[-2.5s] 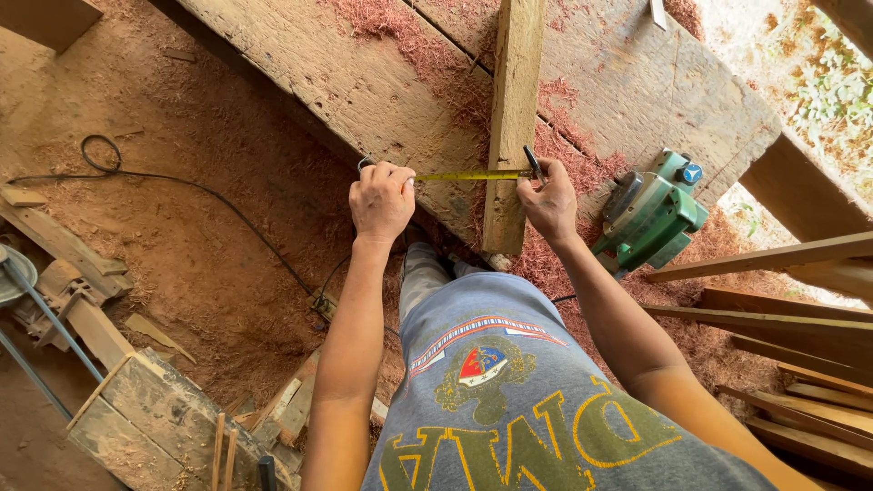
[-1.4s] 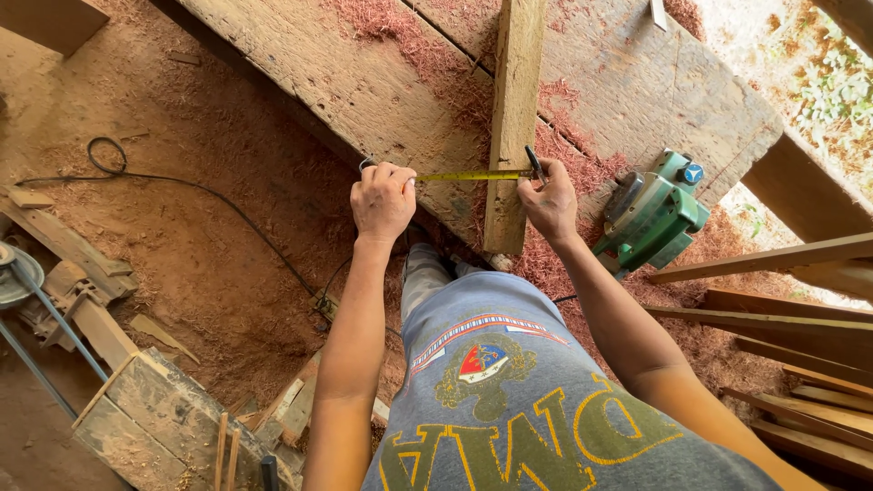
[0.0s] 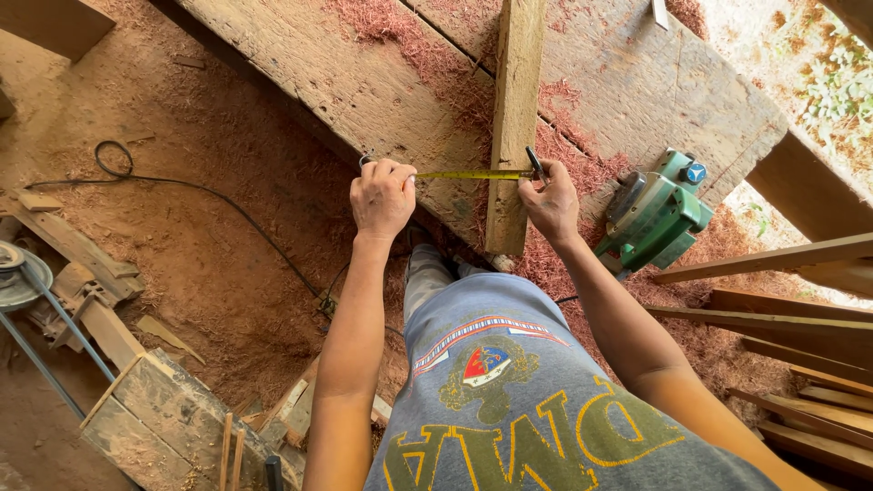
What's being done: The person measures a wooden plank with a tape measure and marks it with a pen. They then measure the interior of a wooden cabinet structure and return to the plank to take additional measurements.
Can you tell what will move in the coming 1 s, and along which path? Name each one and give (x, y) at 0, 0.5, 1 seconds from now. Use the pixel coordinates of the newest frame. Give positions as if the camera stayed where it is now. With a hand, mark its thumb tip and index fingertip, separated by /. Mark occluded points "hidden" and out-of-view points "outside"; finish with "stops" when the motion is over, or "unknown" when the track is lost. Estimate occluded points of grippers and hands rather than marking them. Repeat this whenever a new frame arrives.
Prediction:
tape measure with yellow blade: (411, 179) (403, 202) (431, 277)
black pen: (535, 164) (531, 169) (452, 270)
left hand: (410, 176)/(412, 173) (413, 199)/(414, 196) (451, 282)/(437, 254)
right hand: (524, 178)/(537, 167) (523, 189)/(529, 184) (460, 277)/(458, 267)

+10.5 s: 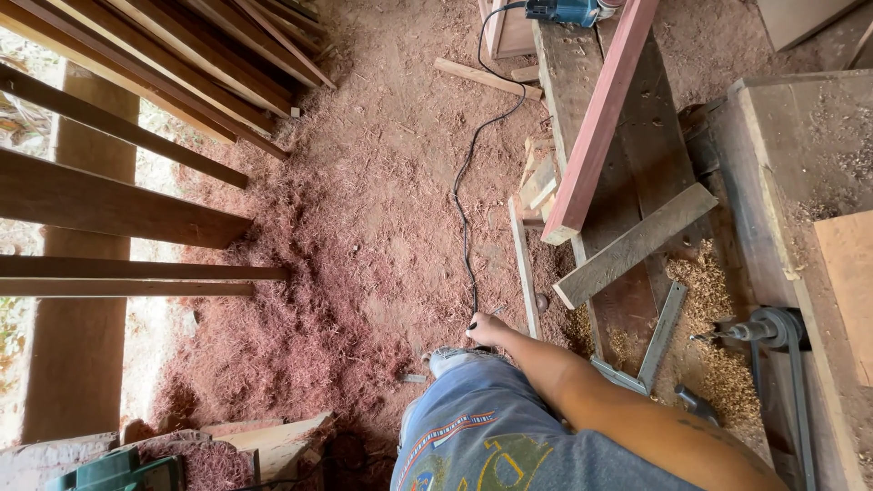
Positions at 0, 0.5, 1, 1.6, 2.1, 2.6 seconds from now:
tape measure with yellow blade: hidden hidden hidden (332, 173) (383, 77) outside
black pen: (472, 326) (482, 321) (479, 299) (343, 156) (395, 73) outside
right hand: (464, 333)/(473, 327) (476, 329)/(482, 327) (469, 304)/(471, 303) (329, 163)/(333, 157) (384, 76)/(387, 71) outside

